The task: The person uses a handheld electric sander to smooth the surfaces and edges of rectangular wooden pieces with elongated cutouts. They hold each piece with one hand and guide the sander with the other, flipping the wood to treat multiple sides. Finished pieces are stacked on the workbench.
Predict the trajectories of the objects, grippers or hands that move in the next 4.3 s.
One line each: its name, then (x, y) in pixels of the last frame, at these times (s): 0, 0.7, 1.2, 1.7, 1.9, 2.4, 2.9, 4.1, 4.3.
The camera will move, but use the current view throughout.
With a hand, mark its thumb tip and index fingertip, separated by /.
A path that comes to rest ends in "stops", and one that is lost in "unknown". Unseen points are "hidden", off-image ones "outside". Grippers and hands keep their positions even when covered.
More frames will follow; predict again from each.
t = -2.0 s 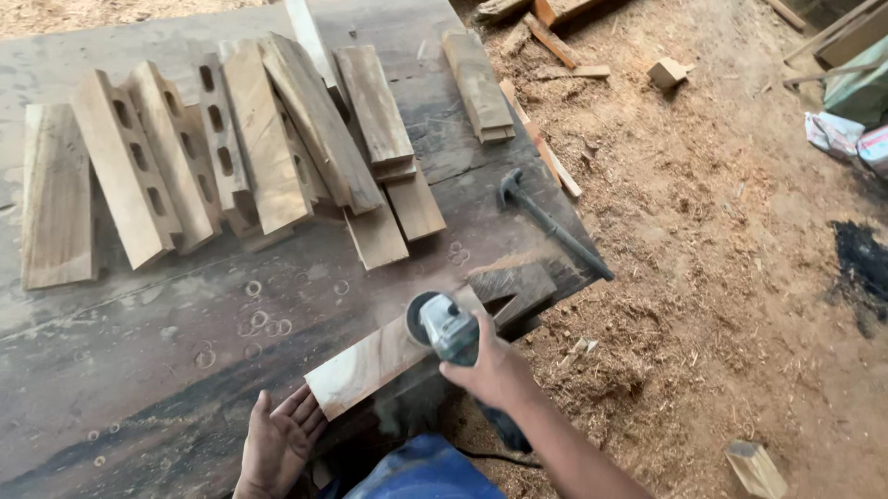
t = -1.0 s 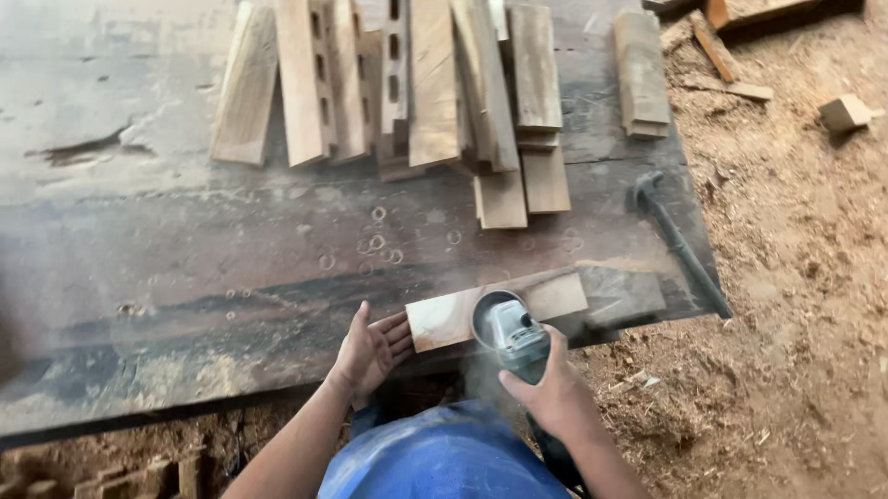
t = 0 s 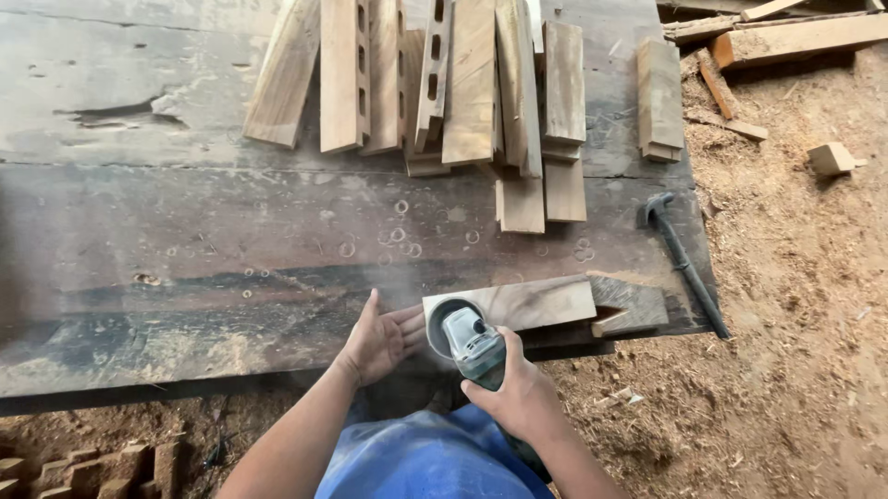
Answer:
handheld electric disc sander: (483, 363) (555, 363) (491, 361) (576, 371) (590, 355) (535, 370) (585, 358) (546, 350) (585, 343)
wooden piece with elongated cutouts: (509, 309) (497, 315) (508, 313) (495, 322) (495, 319) (490, 313) (495, 326) (480, 322) (481, 322)
left hand: (377, 288)/(435, 307) (375, 293)/(427, 311) (374, 296)/(421, 316) (377, 298)/(417, 319) (377, 297)/(417, 316) (375, 298)/(416, 317) (380, 299)/(420, 318) (372, 300)/(410, 319) (371, 302)/(406, 320)
right hand: (468, 384)/(510, 325) (533, 379)/(576, 333) (479, 380)/(519, 329) (557, 384)/(598, 342) (559, 356)/(607, 330) (517, 389)/(555, 341) (559, 359)/(610, 332) (528, 361)/(571, 322) (561, 351)/(606, 320)

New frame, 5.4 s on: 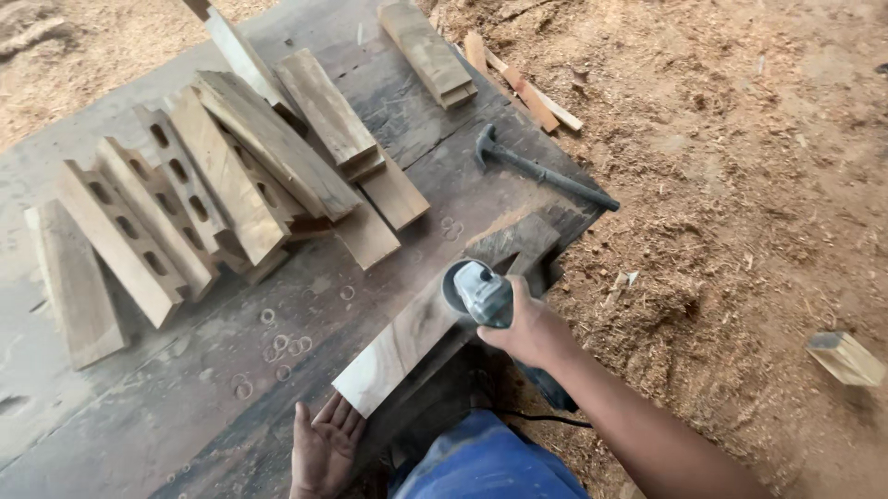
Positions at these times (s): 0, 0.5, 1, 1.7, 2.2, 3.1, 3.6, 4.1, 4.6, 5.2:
handheld electric disc sander: (501, 313) (415, 383) (486, 314) (478, 326) (567, 325) (473, 326) (409, 373) (485, 325) (553, 296) (508, 309)
wooden piece with elongated cutouts: (413, 337) (421, 318) (412, 334) (414, 336) (416, 336) (426, 321) (434, 303) (434, 316) (448, 314) (440, 308)
left hand: (296, 402)/(346, 389) (297, 401)/(349, 386) (294, 402)/(348, 384) (297, 403)/(349, 388) (355, 396)/(339, 385) (381, 370)/(367, 330) (376, 367)/(368, 329) stops
right hand: (479, 333)/(504, 279) (414, 413)/(425, 340) (474, 338)/(491, 280) (472, 350)/(485, 292) (541, 328)/(563, 278) (454, 348)/(473, 272) (400, 403)/(404, 319) (466, 347)/(486, 275) (523, 316)/(560, 251) (480, 328)/(508, 262)

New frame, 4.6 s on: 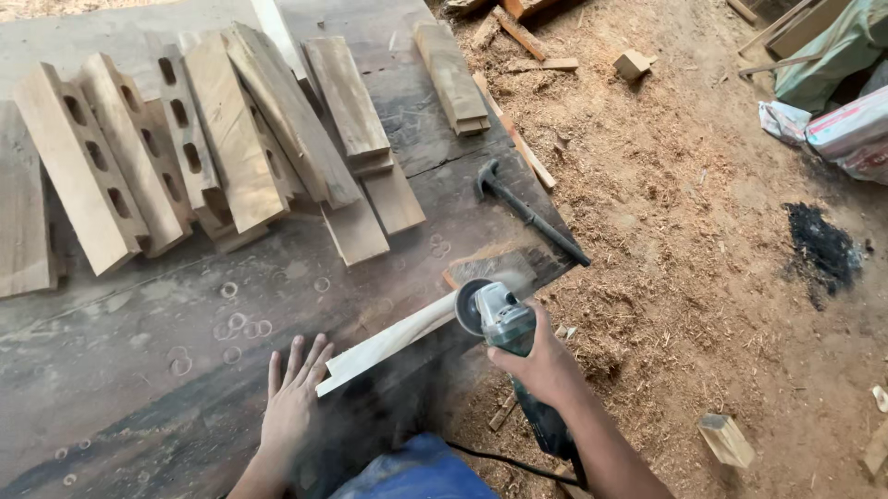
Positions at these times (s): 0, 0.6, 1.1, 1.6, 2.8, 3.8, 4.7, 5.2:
handheld electric disc sander: (518, 342) (475, 347) (364, 401) (379, 382) (487, 345) (485, 334) (400, 390) (566, 305)
wooden piece with elongated cutouts: (404, 338) (397, 331) (398, 326) (403, 320) (389, 339) (389, 331) (401, 328) (405, 338)
right hand: (487, 356)/(530, 300) (446, 361)/(483, 302) (347, 428)/(378, 342) (366, 409)/(395, 330) (465, 360)/(504, 310) (464, 352)/(499, 298) (391, 425)/(406, 332) (535, 316)/(566, 275)

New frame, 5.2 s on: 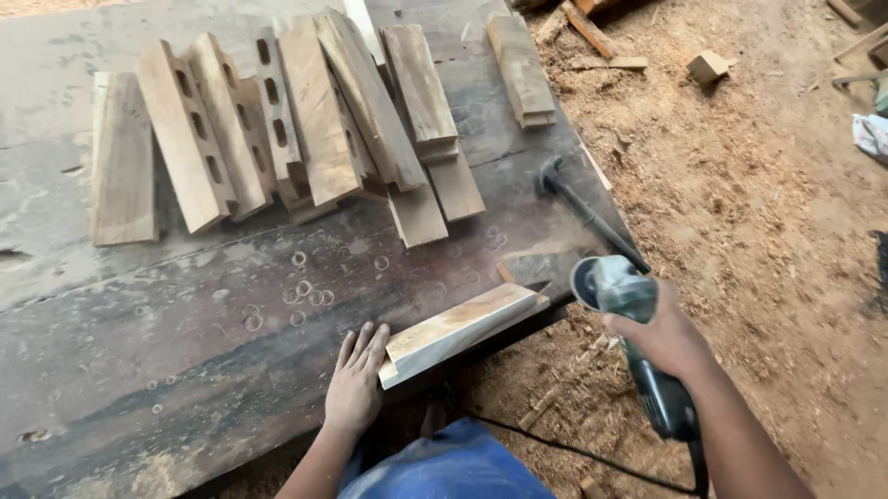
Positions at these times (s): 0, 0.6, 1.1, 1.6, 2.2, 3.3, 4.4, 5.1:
handheld electric disc sander: (635, 319) (450, 395) (512, 337) (589, 331) (533, 356) (532, 336) (466, 356) (554, 336)
wooden piece with elongated cutouts: (462, 330) (437, 328) (403, 342) (382, 350) (371, 338) (436, 328) (454, 315) (440, 333)
left hand: (374, 370)/(385, 328) (391, 401)/(383, 352) (368, 404)/(354, 362) (304, 377)/(283, 369) (317, 395)/(300, 367) (375, 371)/(353, 320) (364, 361)/(356, 316) (381, 375)/(357, 319)
right hand: (601, 326)/(638, 288) (440, 433)/(449, 334) (493, 361)/(513, 289) (565, 336)/(590, 294) (514, 372)/(544, 310) (510, 351)/(541, 287) (450, 379)/(472, 306) (533, 350)/(571, 297)

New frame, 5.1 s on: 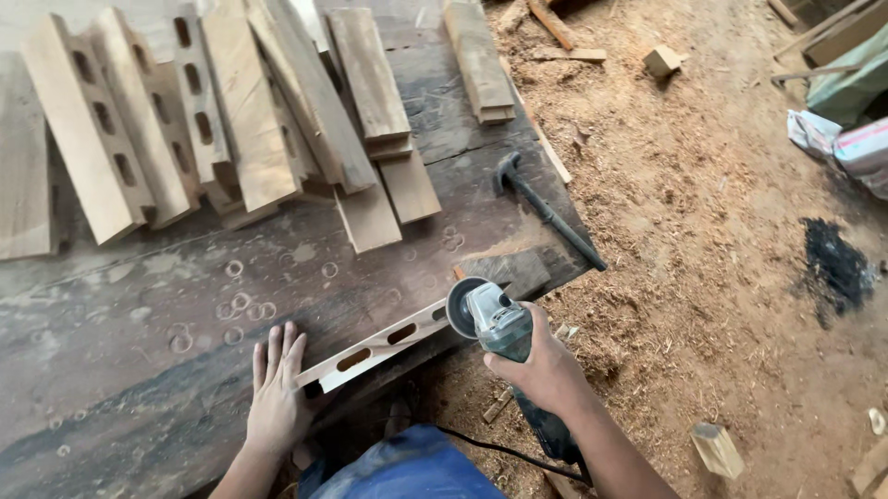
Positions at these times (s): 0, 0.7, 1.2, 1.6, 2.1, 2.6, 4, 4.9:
handheld electric disc sander: (509, 345) (469, 354) (345, 400) (425, 379) (481, 351) (462, 364) (419, 388) (643, 347)
left hand: (329, 391)/(300, 332) (324, 383)/(295, 329) (320, 381)/(293, 333) (328, 383)/(298, 331) (325, 385)/(295, 332) (326, 388)/(291, 335) (308, 385)/(299, 354) (361, 404)/(320, 342)
right hand: (489, 362)/(526, 303) (449, 375)/(488, 312) (335, 435)/(361, 343) (407, 406)/(439, 327) (450, 369)/(495, 310) (445, 390)/(475, 329) (409, 428)/(423, 336) (644, 347)/(619, 316)

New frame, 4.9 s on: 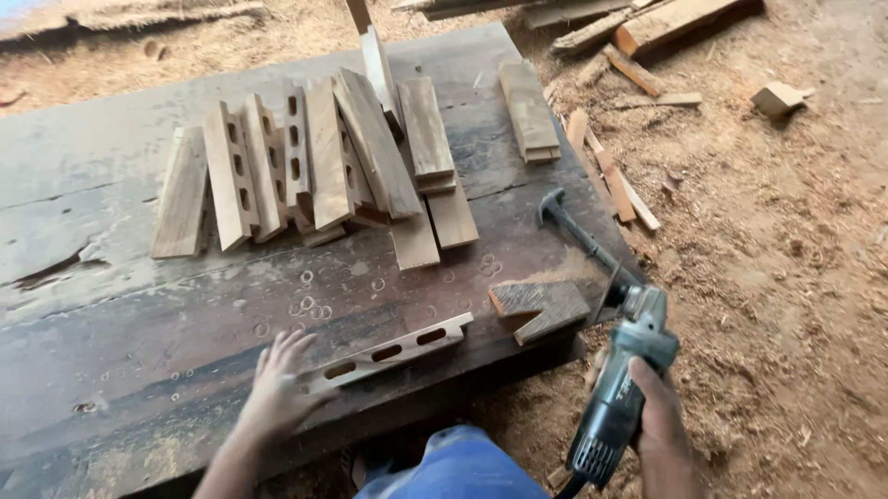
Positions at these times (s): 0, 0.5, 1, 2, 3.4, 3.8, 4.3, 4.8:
handheld electric disc sander: (631, 371) (511, 354) (464, 343) (459, 339) (458, 335) (506, 350) (471, 353) (468, 357)
wooden piece with elongated cutouts: (388, 355) (333, 367) (328, 359) (327, 357) (326, 356) (335, 355) (335, 369) (337, 373)
left hand: (344, 393)/(320, 331) (392, 349)/(391, 336) (400, 350)/(385, 329) (398, 351)/(384, 327) (400, 352)/(383, 326) (393, 343)/(392, 323) (388, 356)/(384, 314) (389, 357)/(386, 315)
right hand: (625, 367)/(613, 338) (488, 371)/(527, 308) (442, 359)/(480, 300) (437, 356)/(472, 298) (440, 354)/(475, 296) (473, 360)/(518, 305) (452, 379)/(482, 312) (451, 383)/(480, 313)

